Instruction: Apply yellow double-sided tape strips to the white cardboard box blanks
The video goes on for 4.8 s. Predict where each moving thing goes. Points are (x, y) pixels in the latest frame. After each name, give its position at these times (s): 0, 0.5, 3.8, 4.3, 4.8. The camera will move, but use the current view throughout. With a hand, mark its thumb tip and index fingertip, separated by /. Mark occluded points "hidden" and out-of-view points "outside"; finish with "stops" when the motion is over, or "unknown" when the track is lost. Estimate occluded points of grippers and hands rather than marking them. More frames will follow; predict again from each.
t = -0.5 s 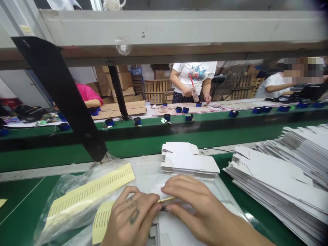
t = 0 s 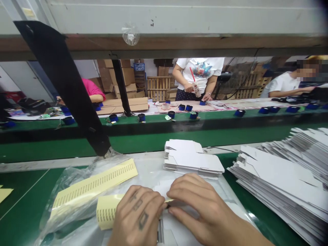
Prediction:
right hand: (174, 200)/(167, 204) (179, 200)/(166, 205) (172, 187)/(166, 186) (171, 185)/(168, 190) (170, 193)/(170, 200)

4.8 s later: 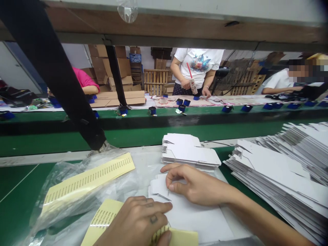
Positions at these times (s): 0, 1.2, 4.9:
white cardboard box blank: (190, 213) (190, 213) (210, 197)
right hand: (169, 186)/(169, 193) (169, 184)/(169, 189) (197, 178)/(194, 171)

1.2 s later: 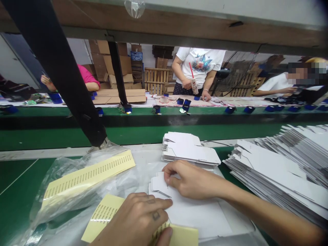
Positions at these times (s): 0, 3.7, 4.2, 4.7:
yellow sticker sheet: (128, 222) hidden hidden (172, 205)
white cardboard box blank: (191, 210) (212, 193) (290, 164) (322, 173)
right hand: (170, 181)/(170, 186) (198, 175)/(195, 168) (274, 136)/(272, 137) (184, 203)/(173, 192)

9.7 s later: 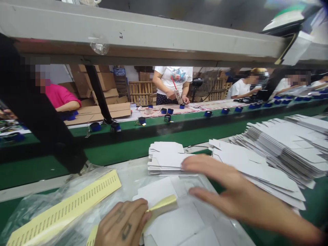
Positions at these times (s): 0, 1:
yellow sticker sheet: (146, 213) (138, 224)
left hand: (143, 213)/(149, 208) (137, 208)/(144, 206)
right hand: (191, 185)/(182, 167) (152, 196)/(142, 205)

